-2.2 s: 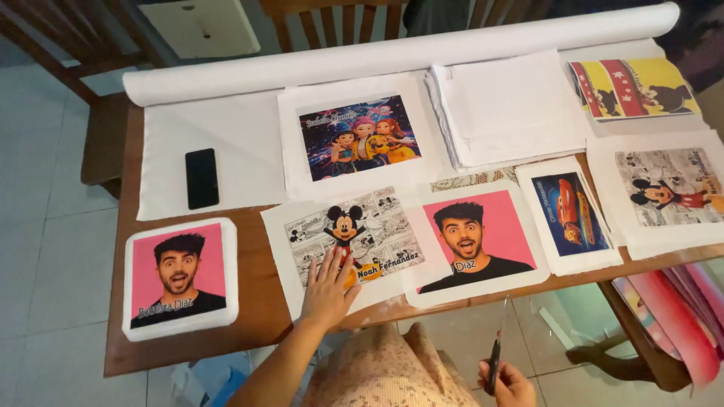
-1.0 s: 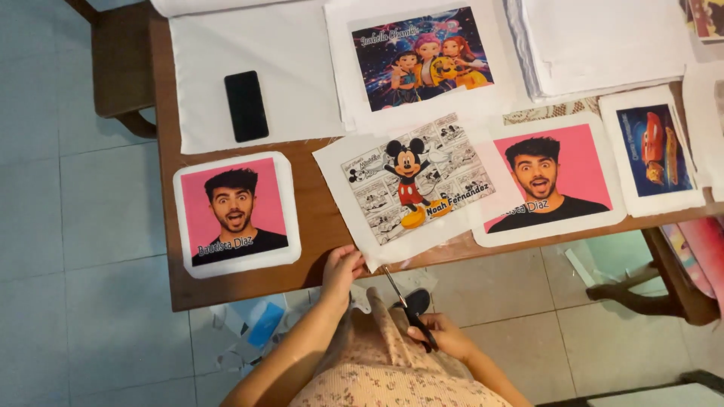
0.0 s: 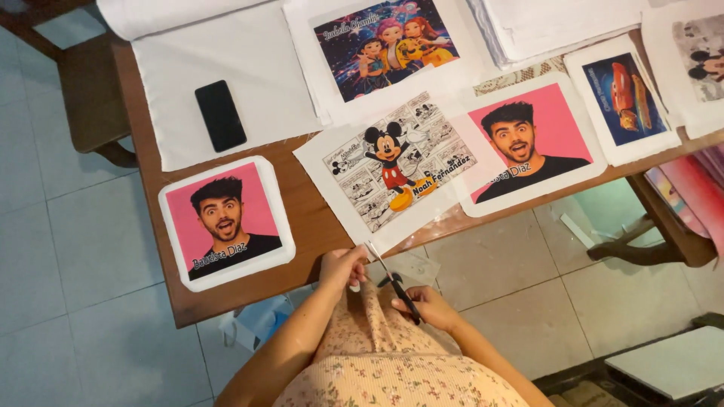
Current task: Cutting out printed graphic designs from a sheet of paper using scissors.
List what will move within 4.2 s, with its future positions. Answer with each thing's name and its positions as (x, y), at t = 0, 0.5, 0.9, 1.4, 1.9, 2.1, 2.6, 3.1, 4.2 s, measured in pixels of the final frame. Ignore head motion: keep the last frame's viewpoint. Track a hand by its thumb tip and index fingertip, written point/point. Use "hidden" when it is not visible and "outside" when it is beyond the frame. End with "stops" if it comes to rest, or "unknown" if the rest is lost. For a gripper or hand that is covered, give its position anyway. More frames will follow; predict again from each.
black-handled scissors: (394, 282) (393, 278) (392, 281) (393, 281) (391, 276) (389, 275) (385, 270) (380, 266) (370, 258)
left hand: (365, 250)/(368, 259) (362, 249)/(363, 261) (371, 252)/(367, 259) (371, 255)/(368, 261) (371, 255)/(367, 260) (372, 256)/(368, 262) (373, 261)/(369, 265) (372, 267)/(371, 268) (367, 271)/(372, 272)
right hand: (390, 302)/(408, 316) (389, 302)/(405, 311) (388, 304)/(405, 312) (390, 303)/(410, 311) (386, 300)/(405, 308) (384, 298)/(403, 307) (380, 293)/(400, 300) (376, 288)/(396, 296) (372, 276)/(383, 289)

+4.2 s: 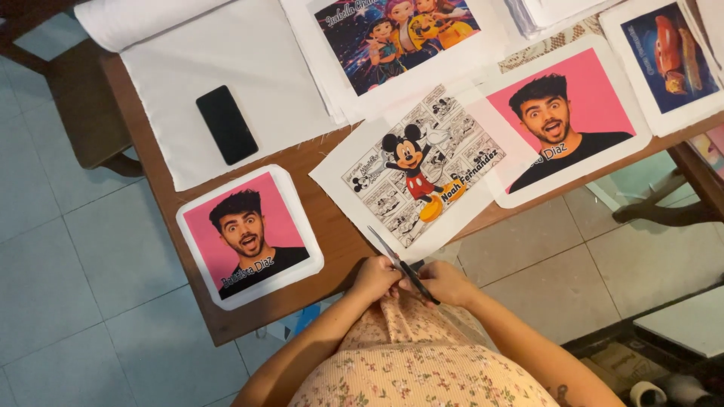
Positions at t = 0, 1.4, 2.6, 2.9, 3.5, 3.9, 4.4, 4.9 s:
Mickey Mouse printed sheet: (421, 167) (419, 167) (412, 169) (409, 172) (405, 172) stops
black-handled scissors: (402, 265) (383, 248) (362, 233) (355, 229) (347, 223) (339, 215) (331, 208) (327, 205)
white trimmed strip: hidden hidden hidden hidden (387, 259) (380, 252) (373, 246) (368, 241)
left hand: (399, 275)/(403, 275) (399, 275)/(396, 294) (398, 284)/(393, 295) (399, 286)/(396, 296) (399, 284)/(395, 296) (399, 285)/(395, 296) (399, 290)/(396, 297) (398, 295)/(395, 293)
right hand: (407, 284)/(419, 296) (390, 269)/(401, 280) (359, 253)/(380, 262) (351, 247)/(372, 255) (342, 237)/(364, 246) (336, 234)/(356, 239) (326, 227)/(349, 232) (322, 222)/(349, 231)

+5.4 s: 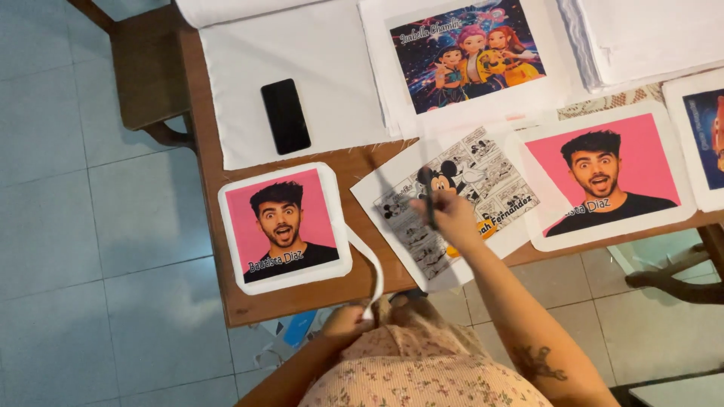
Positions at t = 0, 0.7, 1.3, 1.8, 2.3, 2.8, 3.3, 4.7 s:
Mickey Mouse printed sheet: (452, 203) (446, 219) (438, 229) (452, 194) (462, 199) (457, 195) stops
black-handled scissors: (429, 201) (452, 245) (494, 248) (468, 264) (460, 260) (476, 277) (469, 334) (433, 318)
left hand: (374, 323)/(368, 330) (404, 283)/(401, 262) (374, 210)/(359, 194) (463, 130)/(491, 85) (415, 233)/(422, 204) (376, 243)/(356, 223) (403, 275)/(393, 264) (414, 285)/(407, 294)
right hand: (413, 203)/(424, 213) (466, 274)/(476, 248) (481, 271)/(501, 260) (454, 280)/(468, 266) (466, 283)/(482, 260) (467, 300)/(470, 299) (469, 356)/(481, 367) (428, 339)/(444, 348)

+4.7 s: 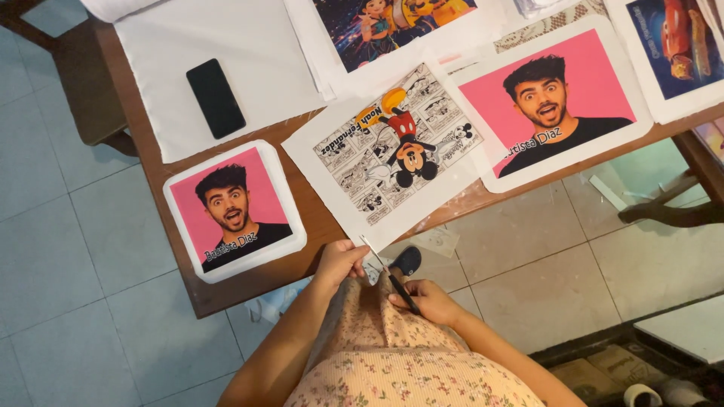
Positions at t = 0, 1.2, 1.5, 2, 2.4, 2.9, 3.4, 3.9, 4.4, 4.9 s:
black-handled scissors: (391, 278) (391, 271) (389, 266) (384, 261) (380, 256) (375, 250) (369, 244) (360, 236) (354, 229) (349, 226)
left hand: (369, 249)/(363, 259) (371, 249)/(362, 258) (372, 250)/(364, 259) (374, 253)/(366, 259) (373, 256)/(367, 261) (369, 259)/(368, 262) (368, 258)/(372, 257) (368, 270)/(371, 263) (364, 272)/(369, 263) (365, 266)/(364, 271)
right hand: (387, 298)/(406, 306) (383, 295)/(407, 302) (385, 289)/(408, 295) (378, 284)/(400, 289) (371, 282)/(392, 287) (368, 275)/(387, 279) (374, 266)/(377, 275) (364, 258)/(368, 269) (356, 250)/(363, 262) (352, 247)/(359, 261)

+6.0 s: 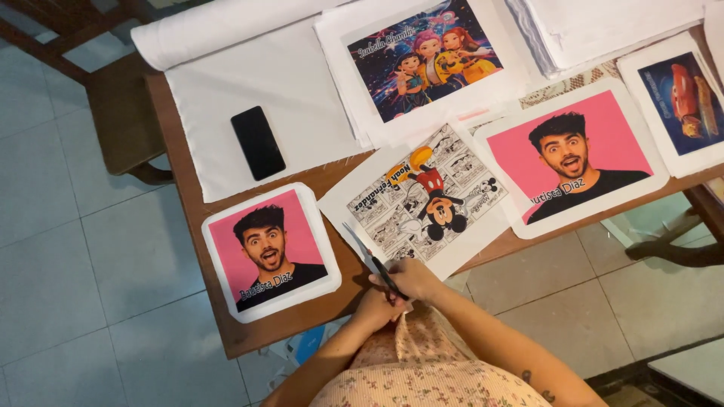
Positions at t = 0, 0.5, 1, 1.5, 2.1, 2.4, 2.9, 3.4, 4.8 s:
Mickey Mouse printed sheet: (428, 200) (426, 201) (424, 200) (421, 200) (419, 200) (418, 199) (418, 201) (418, 207) (413, 213)
black-handled scissors: (374, 259) (368, 253) (360, 245) (352, 237) (345, 232) (341, 227) (338, 224) (435, 206) (474, 156)
white trimmed strip: hidden hidden (392, 289) (381, 279) (374, 272) (372, 269) (369, 264) hidden hidden
left hand: (407, 304)/(395, 305) (406, 306)/(392, 299) (410, 308)/(404, 308) (409, 310)/(399, 314) (408, 312)/(392, 317) (408, 312)/(399, 316) (405, 317)/(389, 320) (283, 390)/(282, 399) (380, 157)/(365, 143)
right hand: (368, 279)/(385, 291) (363, 274)/(380, 285) (352, 263)/(371, 273) (345, 254)/(365, 268) (337, 246)/(359, 258) (335, 245)/(359, 257) (333, 243)/(352, 251) (440, 234)/(448, 226) (491, 174)/(496, 159)

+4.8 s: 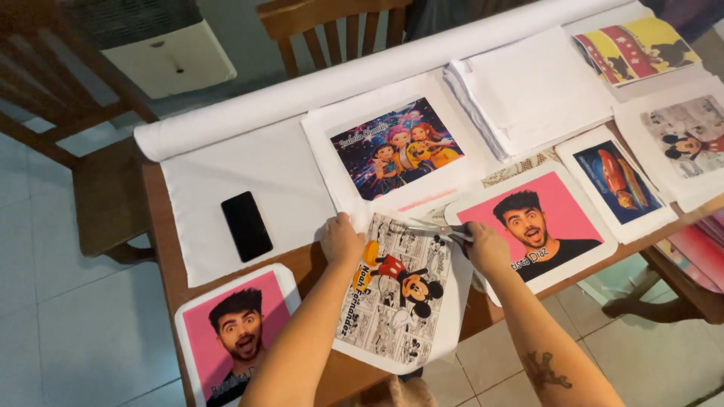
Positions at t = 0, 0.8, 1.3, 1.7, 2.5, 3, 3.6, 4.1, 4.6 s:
Mickey Mouse printed sheet: (396, 288) (386, 296) (382, 259) (385, 259) (393, 258) stops
black-handled scissors: (448, 231) (428, 226) (375, 206) (442, 325) (433, 377) (420, 391) (401, 382) stops
left hand: (362, 235)/(348, 222) (355, 258)/(352, 250) (330, 249)/(317, 247) (358, 314)/(359, 323) (373, 331)/(368, 331) (375, 340)/(374, 341) (380, 344)/(381, 348) stops
right hand: (465, 246)/(468, 233) (446, 237)/(450, 229) (387, 230)/(391, 209) (434, 349)/(441, 341) (434, 406)/outside outside (393, 402)/outside stops

